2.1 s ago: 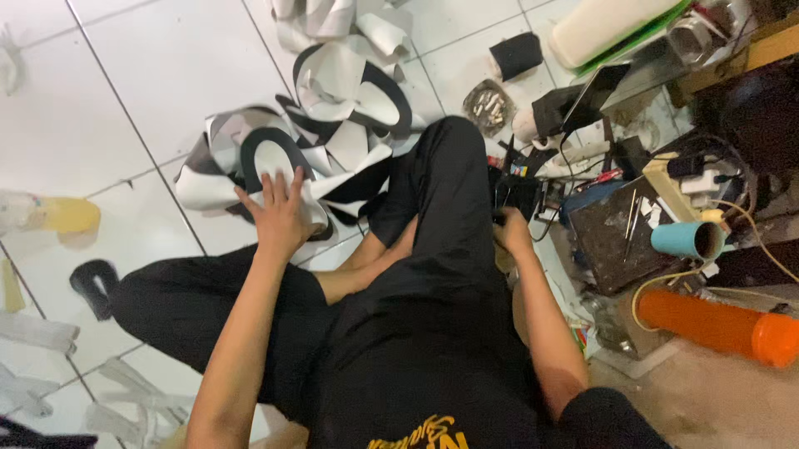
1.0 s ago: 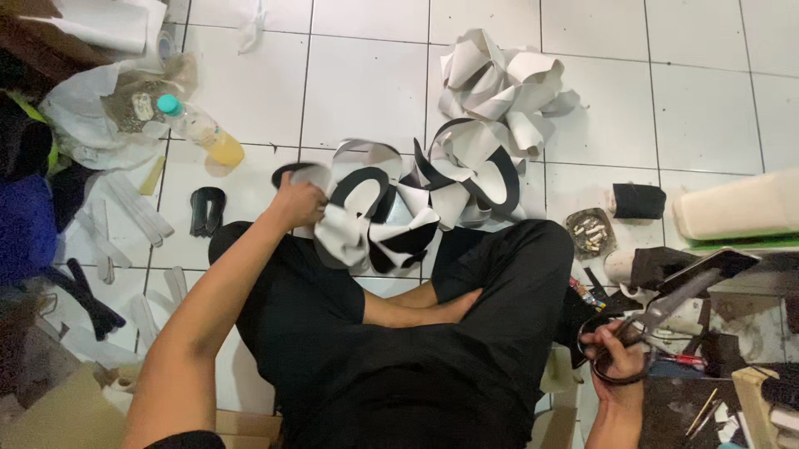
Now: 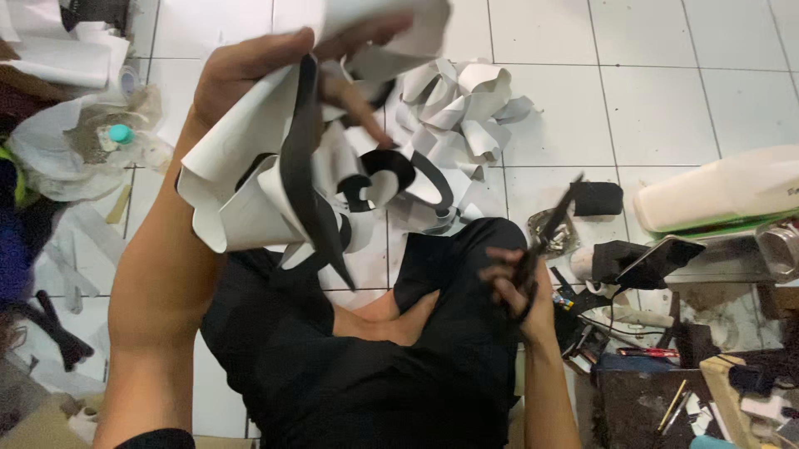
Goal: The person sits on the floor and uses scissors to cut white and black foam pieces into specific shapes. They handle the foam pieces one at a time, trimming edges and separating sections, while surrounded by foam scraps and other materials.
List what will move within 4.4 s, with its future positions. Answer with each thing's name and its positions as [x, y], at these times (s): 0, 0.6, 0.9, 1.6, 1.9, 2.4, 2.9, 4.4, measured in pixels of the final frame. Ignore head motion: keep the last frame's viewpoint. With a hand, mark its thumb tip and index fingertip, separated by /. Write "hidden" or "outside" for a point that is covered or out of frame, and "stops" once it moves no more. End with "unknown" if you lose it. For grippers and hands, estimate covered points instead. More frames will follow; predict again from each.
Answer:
large black scissors: [539, 249] [504, 167] [569, 240] [369, 364] [429, 305] [420, 309] [426, 314] [411, 326]
chain of joined black and white shoe uppers: [318, 168] [384, 182] [397, 166] [358, 203] [348, 191] [352, 188] [349, 187] [361, 182]
black and white shoe upper: hidden hidden hidden [383, 248] [371, 234] [382, 247] [383, 247] [367, 259]
left hand: [306, 42]/[403, 35] [334, 229]/[346, 225] [349, 72]/[332, 30] [383, 255]/[373, 272] [373, 252]/[378, 257] [372, 260]/[377, 264] [376, 267]/[380, 271] [353, 256]/[362, 243]
right hand: [498, 285]/[509, 264] [456, 174]/[450, 151] [541, 221]/[554, 232] [367, 416]/[375, 378] [431, 342]/[424, 336] [431, 337]/[434, 356] [426, 348]/[435, 353] [420, 347]/[402, 367]

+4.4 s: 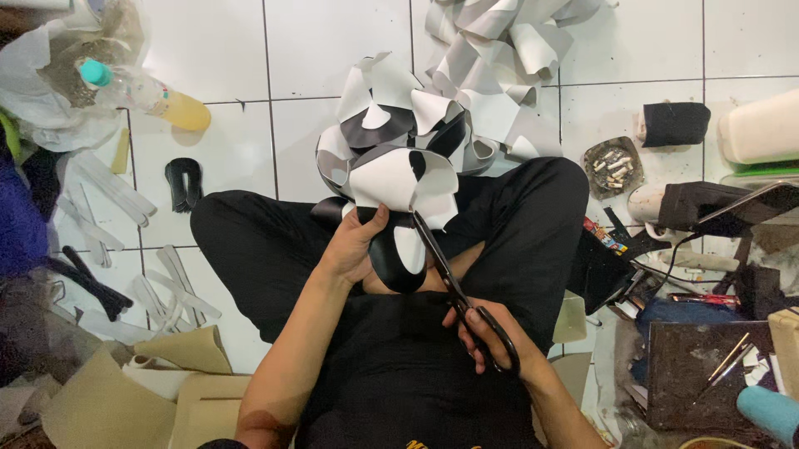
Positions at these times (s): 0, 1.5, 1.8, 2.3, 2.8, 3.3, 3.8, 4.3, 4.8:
large black scissors: [454, 289] [476, 253] [484, 249] [464, 257] [441, 230] [430, 221] [428, 215] [435, 214] [433, 249]
chain of joined black and white shoe uppers: [390, 118] [399, 141] [389, 139] [393, 120] [395, 126] [393, 127] [395, 124] [398, 127] [401, 132]
black and white shoe upper: [402, 215] [297, 18] stops
black and white shoe upper: hidden hidden hidden [381, 185] [341, 178] [337, 176] [345, 177] [351, 173] [366, 178]
left hand: [387, 213]/[395, 194] [316, 110]/[295, 99] [460, 188]/[426, 154] [387, 201]/[384, 177] [332, 176]/[344, 160] [319, 167]/[327, 177] [322, 177]/[332, 180] [335, 171]/[355, 167] [368, 191]/[371, 171]
right hand: [467, 315]/[444, 330] [476, 274]/[468, 293] [485, 260]/[470, 281] [465, 280]/[457, 290] [457, 240]/[440, 268] [449, 230]/[432, 260] [445, 224]/[431, 252] [450, 227]/[442, 254] [447, 283]/[449, 292]

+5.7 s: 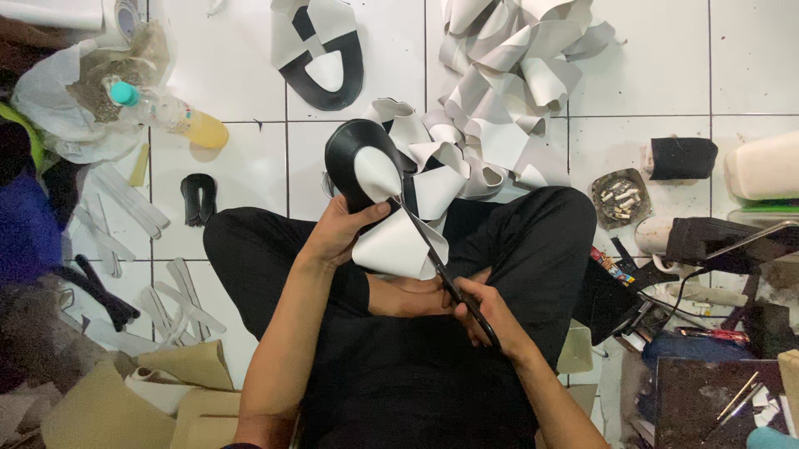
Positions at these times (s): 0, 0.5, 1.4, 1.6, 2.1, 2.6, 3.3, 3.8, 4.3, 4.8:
large black scissors: [444, 274] [445, 273] [524, 183] [520, 181] [529, 202] [520, 207] [518, 208] [511, 205] [501, 207] [462, 201]
chain of joined black and white shoe uppers: [415, 160] [416, 159] [378, 139] [378, 139] [378, 139] [378, 139] [378, 139] [402, 168] [415, 190] [424, 192]
black and white shoe upper: [381, 202] [381, 207] [445, 249] [424, 243] [382, 155] outside [305, 52] stops
black and white shoe upper: hidden hidden hidden hidden hidden hidden hidden hidden [362, 160] [381, 197]
left hand: [391, 214]/[392, 193] [391, 222]/[392, 199] [376, 241]/[411, 237] [383, 227]/[402, 216] [378, 164]/[379, 137] [289, 0]/outside [297, 93]/[261, 94] [401, 175]/[398, 173] [337, 162]/[354, 145] [340, 227]/[382, 202]
right hand: [451, 309]/[457, 317] [442, 316]/[455, 314] [468, 216]/[472, 218] [467, 219]/[484, 207] [500, 217]/[500, 222] [490, 228]/[493, 237] [489, 228]/[493, 232] [485, 222]/[487, 232] [467, 237]/[474, 228] [410, 242]/[435, 222]

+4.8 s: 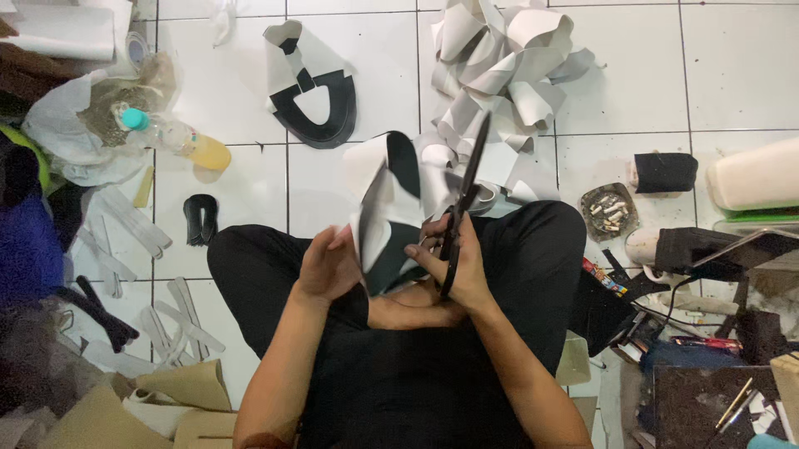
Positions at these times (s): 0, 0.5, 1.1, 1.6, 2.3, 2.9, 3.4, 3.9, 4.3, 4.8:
large black scissors: [458, 215] [429, 265] [424, 290] [428, 290] [425, 276] [495, 212] [486, 236] [452, 308] [447, 306] [456, 293]
chain of joined black and white shoe uppers: [424, 200] [415, 198] [421, 198] [422, 200] [432, 204] [396, 194] [426, 205] [427, 230] [427, 224] [406, 203]
black and white shoe upper: [381, 212] [351, 206] [353, 207] [356, 210] [362, 213] [426, 244] [387, 230] [384, 222] [388, 227] [340, 197]
left hand: [342, 241]/[382, 217] [369, 224]/[374, 210] [358, 220]/[365, 205] [371, 228]/[379, 211] [378, 214]/[386, 228] [399, 251]/[416, 245] [381, 225]/[387, 212] [366, 228]/[376, 211] [369, 227]/[377, 215] [327, 186]/[343, 167]
right hand: [409, 255]/[434, 236] [423, 291]/[421, 288] [439, 320]/[421, 331] [444, 314]/[417, 329] [425, 303]/[431, 314] [436, 252]/[464, 212] [480, 273]/[464, 266] [472, 329]/[443, 357] [464, 332]/[448, 348] [461, 317]/[458, 334]

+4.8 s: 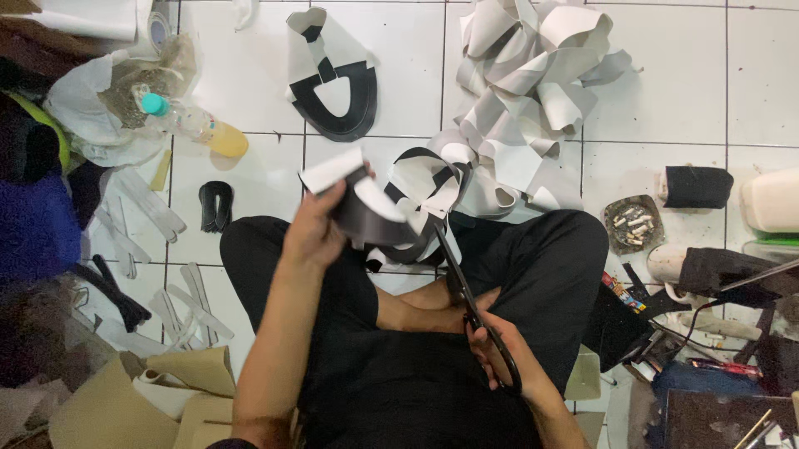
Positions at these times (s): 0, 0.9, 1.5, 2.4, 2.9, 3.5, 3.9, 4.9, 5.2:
large black scissors: [468, 302] [482, 298] [473, 304] [501, 284] [495, 292] [518, 201] [466, 229] [427, 326] [430, 319]
chain of joined black and white shoe uppers: [418, 206] [418, 206] [418, 206] [418, 206] [442, 216] [451, 247] [406, 306] [442, 207] [447, 216]
black and white shoe upper: [356, 200] [333, 57] outside [328, 90] stops
black and white shoe upper: hidden hidden hidden [419, 204] [389, 173] [406, 207] [389, 243] [352, 173] [359, 179]
left hand: [343, 186]/[360, 166] [299, 93]/[294, 86] outside [435, 177]/[412, 165] [364, 185]/[390, 171] [404, 259]/[389, 228] [391, 232]/[385, 226] [370, 203]/[410, 181] [380, 212]/[385, 193]
right hand: [472, 328]/[467, 343] [486, 314]/[475, 342] [471, 326]/[468, 340] [502, 300]/[482, 323] [493, 309]/[480, 328] [465, 240]/[503, 220] [434, 280]/[462, 259] [453, 377]/[424, 384] [459, 356]/[417, 368]

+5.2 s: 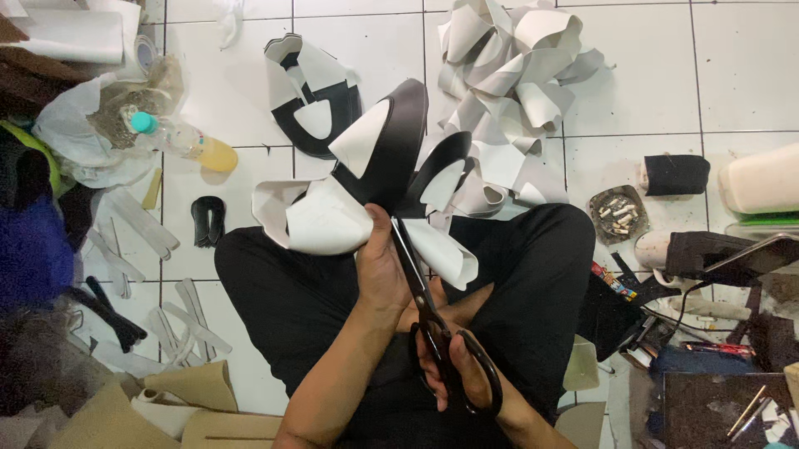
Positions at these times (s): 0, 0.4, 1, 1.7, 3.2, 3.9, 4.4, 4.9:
large black scissors: [427, 312] [432, 313] [434, 298] [457, 281] [438, 256] [465, 265] [467, 275] [464, 279]
chain of joined black and white shoe uppers: [437, 210] [437, 212] [446, 211] [442, 190] stops
black and white shoe upper: [350, 181] [343, 185] [356, 177] [373, 214] [384, 204] [311, 39] [301, 84] [297, 81]
left hand: [372, 211]/[376, 194] [370, 212]/[393, 185] [381, 203]/[415, 185] [359, 206]/[363, 189] [391, 199]/[383, 176] [272, 25]/[281, 13] [252, 61]/[255, 60] [260, 63]/[266, 71]
right hand: [456, 345]/[418, 362] [456, 340]/[424, 357] [442, 332]/[431, 342] [479, 332]/[449, 324] [444, 270]/[443, 293] [471, 284]/[457, 305] [475, 290]/[461, 318] [474, 295]/[458, 320]

